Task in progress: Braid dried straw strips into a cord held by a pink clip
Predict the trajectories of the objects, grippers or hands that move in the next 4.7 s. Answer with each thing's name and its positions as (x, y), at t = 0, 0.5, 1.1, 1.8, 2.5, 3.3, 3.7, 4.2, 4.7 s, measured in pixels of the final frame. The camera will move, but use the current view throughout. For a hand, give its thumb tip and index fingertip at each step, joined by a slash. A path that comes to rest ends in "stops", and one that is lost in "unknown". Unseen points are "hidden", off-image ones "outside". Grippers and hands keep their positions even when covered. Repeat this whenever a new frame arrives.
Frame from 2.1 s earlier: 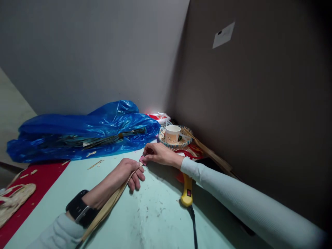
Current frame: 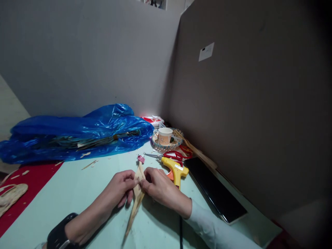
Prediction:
dried straw strips: (139, 195) (137, 193) (131, 172) (134, 174) (142, 188) (136, 192) (131, 194) (131, 195) (129, 197)
left hand: (141, 179)/(137, 185) (136, 180)/(130, 182) (128, 179)/(123, 184) (137, 172)/(138, 174) (144, 167)/(136, 172) (142, 171)/(136, 176) (141, 176)/(134, 180) (139, 177)/(132, 181) (138, 173)/(131, 182)
right hand: (143, 181)/(147, 184) (147, 180)/(147, 183) (154, 171)/(154, 174) (150, 182)/(156, 190) (138, 175)/(141, 172) (144, 169)/(145, 164) (142, 176)/(140, 173) (137, 170)/(140, 175) (135, 173)/(141, 175)

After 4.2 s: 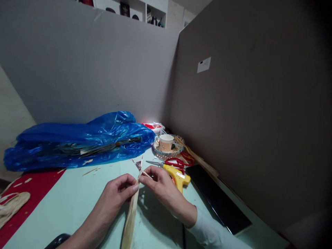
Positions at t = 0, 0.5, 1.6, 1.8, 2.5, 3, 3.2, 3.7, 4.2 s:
dried straw strips: (133, 204) (132, 207) (131, 208) (135, 209) (135, 210) (136, 214) stops
pink binder clip: (139, 165) (142, 164) (148, 171) (145, 169) (146, 169) (150, 169) (151, 169) (149, 170) (147, 172)
left hand: (142, 186)/(135, 190) (141, 182)/(133, 190) (143, 182)/(137, 188) (143, 183)/(142, 186) (144, 184)/(138, 183) (147, 192)/(141, 188) (146, 187)/(142, 187) (145, 188)/(140, 190) (144, 187)/(139, 189)
right hand: (140, 178)/(142, 184) (138, 182)/(144, 184) (139, 189)/(143, 184) (141, 187)/(137, 175) (138, 188)/(138, 171) (146, 191)/(147, 184) (143, 190)/(146, 183) (141, 189)/(147, 184) (143, 188)/(144, 188)

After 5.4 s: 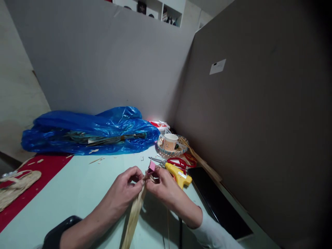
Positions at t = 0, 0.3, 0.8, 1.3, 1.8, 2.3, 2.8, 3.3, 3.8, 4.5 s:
dried straw strips: (137, 205) (133, 202) (146, 194) (149, 187) (167, 219) (143, 179) (142, 187) (143, 176) (142, 175) (126, 193)
pink binder clip: (152, 166) (154, 165) (152, 169) (151, 171) (146, 168) (144, 165) (142, 166) stops
left hand: (146, 180)/(141, 183) (147, 175)/(142, 179) (144, 176)/(147, 183) (130, 180)/(129, 186) (151, 177)/(153, 171) (148, 167)/(144, 173) (146, 168)/(142, 174) (145, 168)/(141, 174) (142, 167)/(139, 176) (141, 170)/(137, 177)
right hand: (147, 181)/(147, 181) (149, 180)/(148, 181) (150, 169)/(151, 179) (153, 168)/(155, 175) (149, 167)/(149, 177) (147, 174)/(145, 180) (149, 172)/(147, 181) (141, 176)/(145, 187) (152, 180)/(147, 181) (133, 194)/(134, 191)

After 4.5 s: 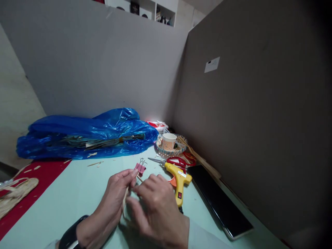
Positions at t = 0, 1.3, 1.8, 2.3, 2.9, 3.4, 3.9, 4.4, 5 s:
dried straw strips: (126, 196) (145, 204) (155, 215) (155, 203) (142, 199) (143, 188) (141, 190) (151, 190) (151, 188)
pink binder clip: (141, 168) (147, 167) (143, 168) (152, 162) (144, 171) (143, 159) (143, 161) stops
left hand: (141, 172)/(136, 179) (138, 182)/(144, 183) (138, 194)/(147, 183) (148, 186)/(149, 194) (147, 170)/(144, 173) (144, 151)/(142, 158) (143, 153)/(142, 160) (142, 156)/(145, 160) (142, 165)/(141, 166)
right hand: (133, 196)/(134, 193) (146, 173)/(146, 188) (145, 172)/(143, 184) (155, 165)/(156, 176) (143, 173)/(142, 187) (144, 163)/(141, 170) (144, 165)/(139, 171) (145, 168)/(143, 175) (143, 168)/(144, 176)

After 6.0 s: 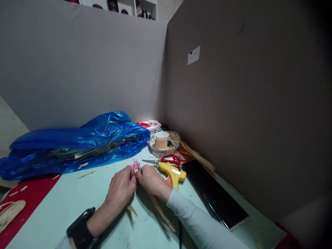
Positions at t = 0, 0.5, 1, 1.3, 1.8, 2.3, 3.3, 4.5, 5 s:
dried straw strips: (153, 199) (128, 200) (139, 182) (123, 197) (123, 191) (131, 190) (122, 205) (141, 192) (140, 197)
left hand: (134, 177)/(134, 179) (138, 168)/(138, 175) (139, 169)/(139, 170) (139, 169)/(139, 170) (139, 173)/(132, 182) (139, 173)/(140, 178) (140, 174)/(135, 182) (141, 170)/(142, 176) (139, 171)/(138, 168)
right hand: (138, 172)/(139, 182) (140, 173)/(141, 179) (145, 177)/(145, 181) (139, 183)/(138, 182) (132, 196)/(130, 199) (138, 172)/(138, 180) (137, 173)/(139, 180) unknown

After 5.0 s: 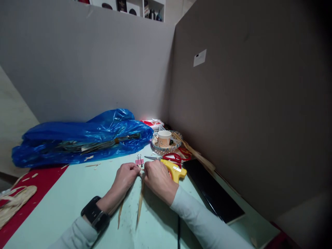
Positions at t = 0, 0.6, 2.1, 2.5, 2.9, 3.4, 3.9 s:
dried straw strips: (142, 190) (136, 176) (140, 176) (144, 185) (148, 183) (140, 174) (136, 183)
left hand: (141, 166)/(140, 164) (141, 168)/(140, 167) (139, 191)/(147, 183) (137, 169)/(135, 180) (145, 170)/(140, 176) (142, 170)/(139, 180) (145, 172)/(141, 175)
right hand: (147, 174)/(145, 176) (136, 185)/(137, 186) (141, 172)/(139, 179) (141, 171)/(139, 179) (144, 174)/(140, 182) (147, 176)/(144, 182) (142, 169)/(144, 177)

